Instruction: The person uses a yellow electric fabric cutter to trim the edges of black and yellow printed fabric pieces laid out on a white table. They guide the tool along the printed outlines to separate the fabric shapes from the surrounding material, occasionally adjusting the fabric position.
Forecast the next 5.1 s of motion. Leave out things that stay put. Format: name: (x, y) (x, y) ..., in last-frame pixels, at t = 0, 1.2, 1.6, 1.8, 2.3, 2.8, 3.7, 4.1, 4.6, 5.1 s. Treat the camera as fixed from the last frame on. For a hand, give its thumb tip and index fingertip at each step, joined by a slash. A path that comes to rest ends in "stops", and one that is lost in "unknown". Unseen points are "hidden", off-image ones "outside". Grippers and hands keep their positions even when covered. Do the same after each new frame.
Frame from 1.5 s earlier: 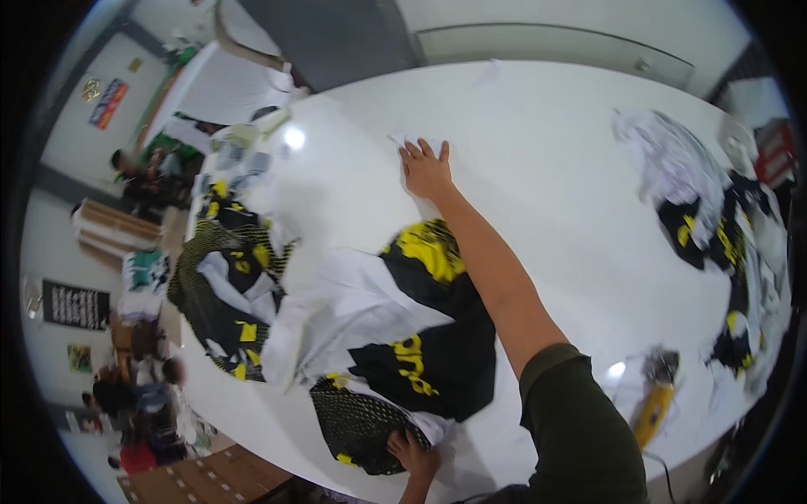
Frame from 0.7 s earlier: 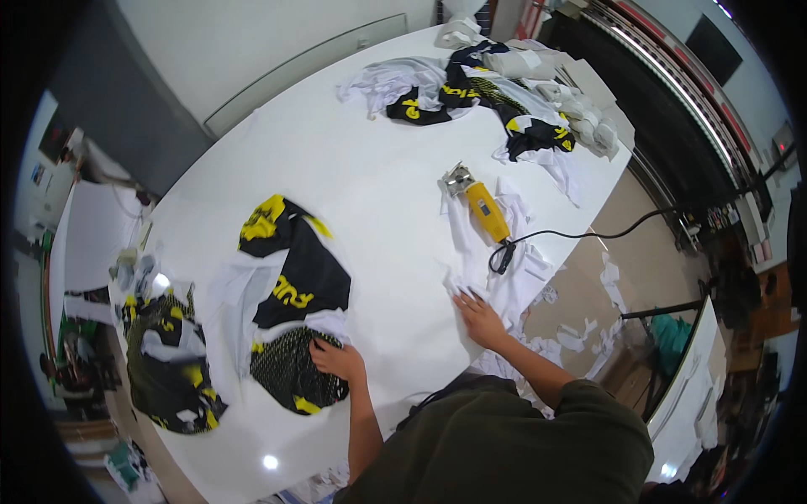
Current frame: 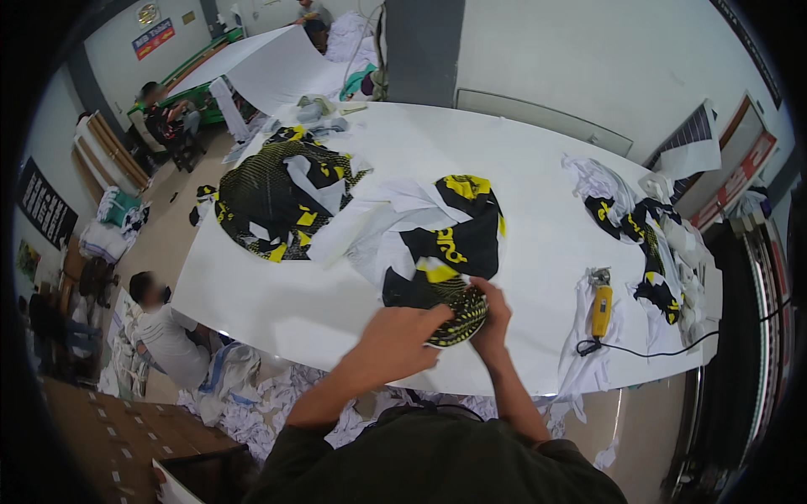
yellow electric fabric cutter: (601, 306) (601, 306) (601, 306) (601, 306) (601, 306) (601, 308) (596, 286) (573, 263) (583, 289) (568, 338)
black and yellow printed jersey fabric panel: (422, 258) (446, 163) (490, 65) (456, 166) (425, 213) (408, 211) (409, 210) (412, 220) (416, 232) (418, 245)
printed fabric section with yellow-lettered sleeve: hidden (587, 180) (604, 179) (613, 179) (576, 197) (575, 212) stops
left hand: (431, 344)/(448, 317) (229, 41)/(214, 39) (157, 90)/(147, 63) (227, 204)/(231, 169) (318, 280)/(319, 263) (369, 274)/(357, 260) (365, 259)/(344, 247) unknown
right hand: (465, 303)/(474, 279) (700, 94)/(701, 88) (772, 184)/(774, 172) (718, 236)/(715, 224) (654, 274)/(657, 265) (600, 309)/(599, 320) (585, 297)/(582, 296) (560, 277)/(568, 275) (569, 302)/(577, 299) (558, 364)/(571, 352)

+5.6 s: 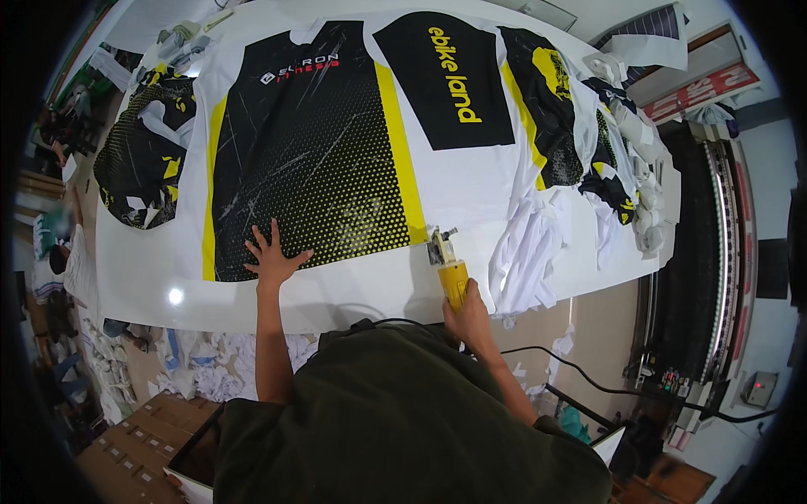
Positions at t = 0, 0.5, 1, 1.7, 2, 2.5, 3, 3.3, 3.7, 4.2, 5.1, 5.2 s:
yellow electric fabric cutter: (451, 277) (443, 247) (430, 178) (412, 101) (407, 79) (401, 56) (388, 34) (381, 21) (413, 29) (440, 196) (383, 218) (380, 217)
black and yellow printed jersey fabric panel: (309, 154) (309, 154) (309, 154) (309, 154) (309, 154) (309, 154) (309, 154) (309, 154) (287, 183) (278, 181) (276, 196) (276, 196)
printed fabric section with yellow-lettered sleeve: (498, 103) (498, 103) (498, 103) (498, 103) (498, 103) (498, 103) (498, 103) (498, 103) (493, 86) (522, 121) stops
right hand: (447, 301)/(468, 283) (442, 274)/(461, 259) (432, 207)/(450, 194) (416, 128)/(434, 118) (411, 104)/(430, 94) (406, 79)/(424, 67) (392, 54)/(409, 43) (382, 36)/(401, 26) (409, 46)/(427, 42) (453, 227)/(463, 201) (400, 240)/(417, 218) (397, 239)/(414, 219)

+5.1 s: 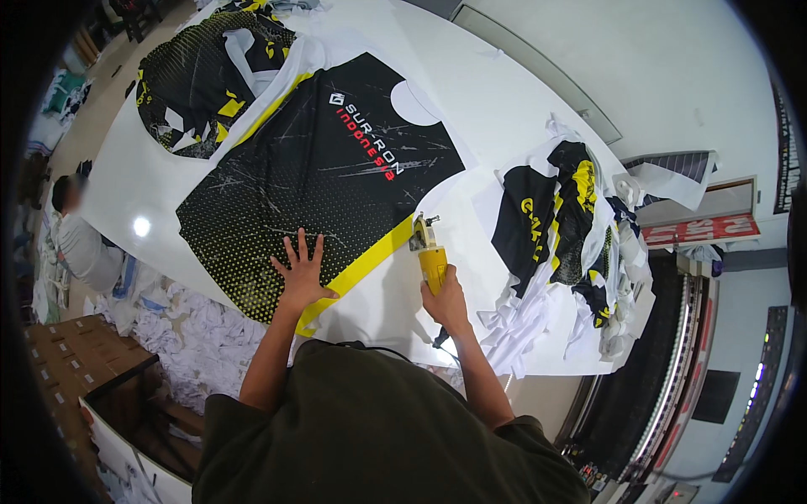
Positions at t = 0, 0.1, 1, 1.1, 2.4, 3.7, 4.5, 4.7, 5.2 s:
yellow electric fabric cutter: (431, 262) (431, 261) (434, 224) (439, 219) (503, 186) (384, 299) (386, 283) (390, 267) (401, 211)
black and yellow printed jersey fabric panel: (318, 189) (318, 189) (318, 189) (318, 189) (309, 184) hidden (281, 190) stops
left hand: (335, 303)/(318, 237) (337, 301)/(319, 237) (330, 296)/(326, 241) (329, 294)/(328, 241) (363, 255)/(358, 209) unknown
right hand: (427, 284)/(447, 270) (425, 282)/(445, 270) (419, 234)/(443, 237) (422, 228)/(446, 233) (488, 186)/(510, 198) (371, 318)/(396, 311) (373, 301)/(398, 293) (376, 285)/(400, 277) (389, 229)/(412, 224)

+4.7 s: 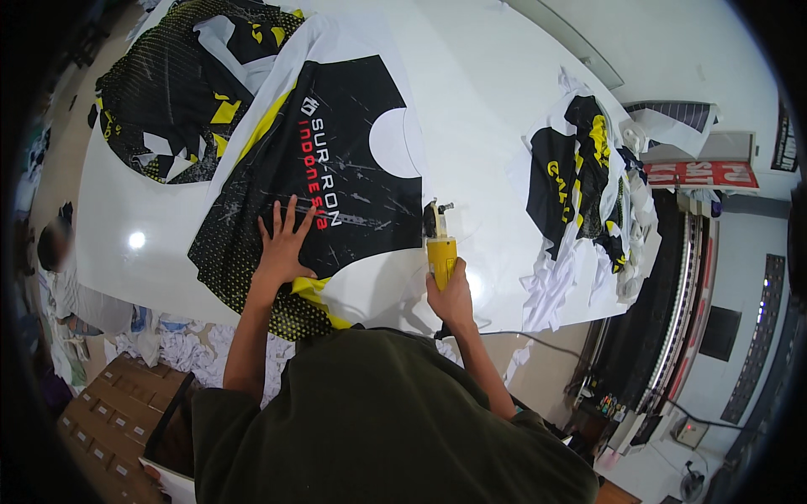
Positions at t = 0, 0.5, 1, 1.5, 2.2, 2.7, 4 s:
yellow electric fabric cutter: (441, 255) (443, 195) (442, 245) (431, 191) (427, 144) (414, 100) (578, 245)
black and yellow printed jersey fabric panel: (309, 195) (309, 195) (295, 208) (296, 206) (296, 203) (296, 203) (452, 234)
right hand: (432, 276)/(453, 263) (435, 217)/(457, 207) (439, 269)/(459, 249) (427, 216)/(447, 200) (425, 166)/(443, 154) (411, 120)/(431, 108) (572, 257)/(578, 251)

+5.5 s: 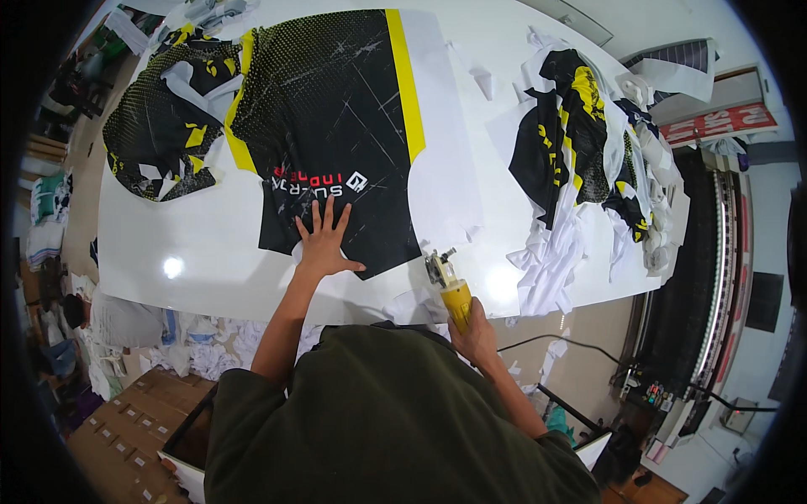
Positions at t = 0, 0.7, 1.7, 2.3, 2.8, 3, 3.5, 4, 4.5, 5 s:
yellow electric fabric cutter: (454, 296) (442, 268) (431, 203) (444, 168) (433, 220) (427, 208) (427, 166) (427, 100) (425, 41) (454, 132)
left hand: (359, 271)/(347, 205) (360, 271)/(350, 205) (365, 255)/(355, 199) (366, 237)/(354, 180) (325, 256)/(319, 189) unknown
right hand: (451, 322)/(472, 299) (440, 293)/(462, 271) (417, 221)/(442, 218) (428, 177)/(457, 181) (422, 241)/(447, 231) (419, 231)/(442, 222) (417, 185)/(441, 177) (419, 116)/(442, 109) (416, 51)/(439, 45) (446, 150)/(465, 145)

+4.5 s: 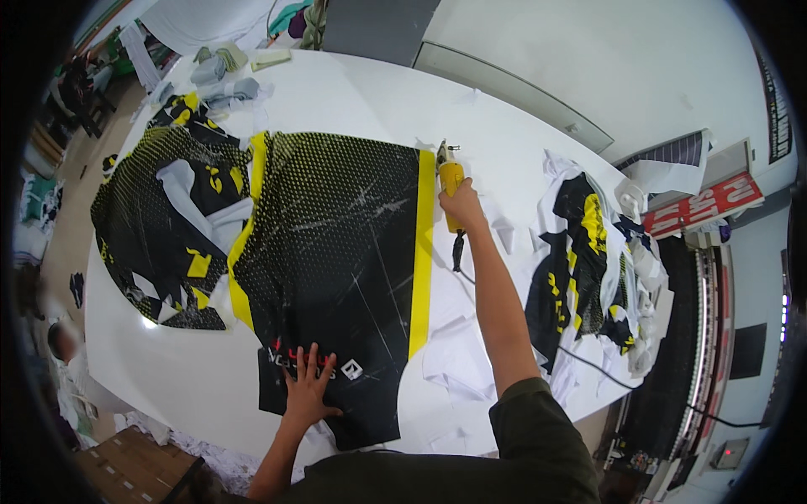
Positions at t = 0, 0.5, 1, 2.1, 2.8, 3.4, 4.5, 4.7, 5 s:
yellow electric fabric cutter: (450, 180) (473, 292) (473, 465) (450, 427) (450, 409) (448, 396) (432, 383) (426, 384) (421, 384)
black and yellow printed jersey fabric panel: (334, 277) (333, 269) (367, 262) (361, 291) (364, 290) (361, 297) (354, 304) stops
left hand: (338, 416)/(333, 356) (367, 352)/(364, 299) (442, 296)/(445, 246) (325, 418)/(318, 365) stops
right hand: (441, 193)/(464, 185) (465, 313)/(481, 303) (459, 482)/(478, 472) (447, 446)/(466, 431) (449, 430)/(468, 410) (452, 418)/(465, 394) (443, 403)/(448, 374) (439, 404)/(443, 375) (435, 403)/(439, 376)

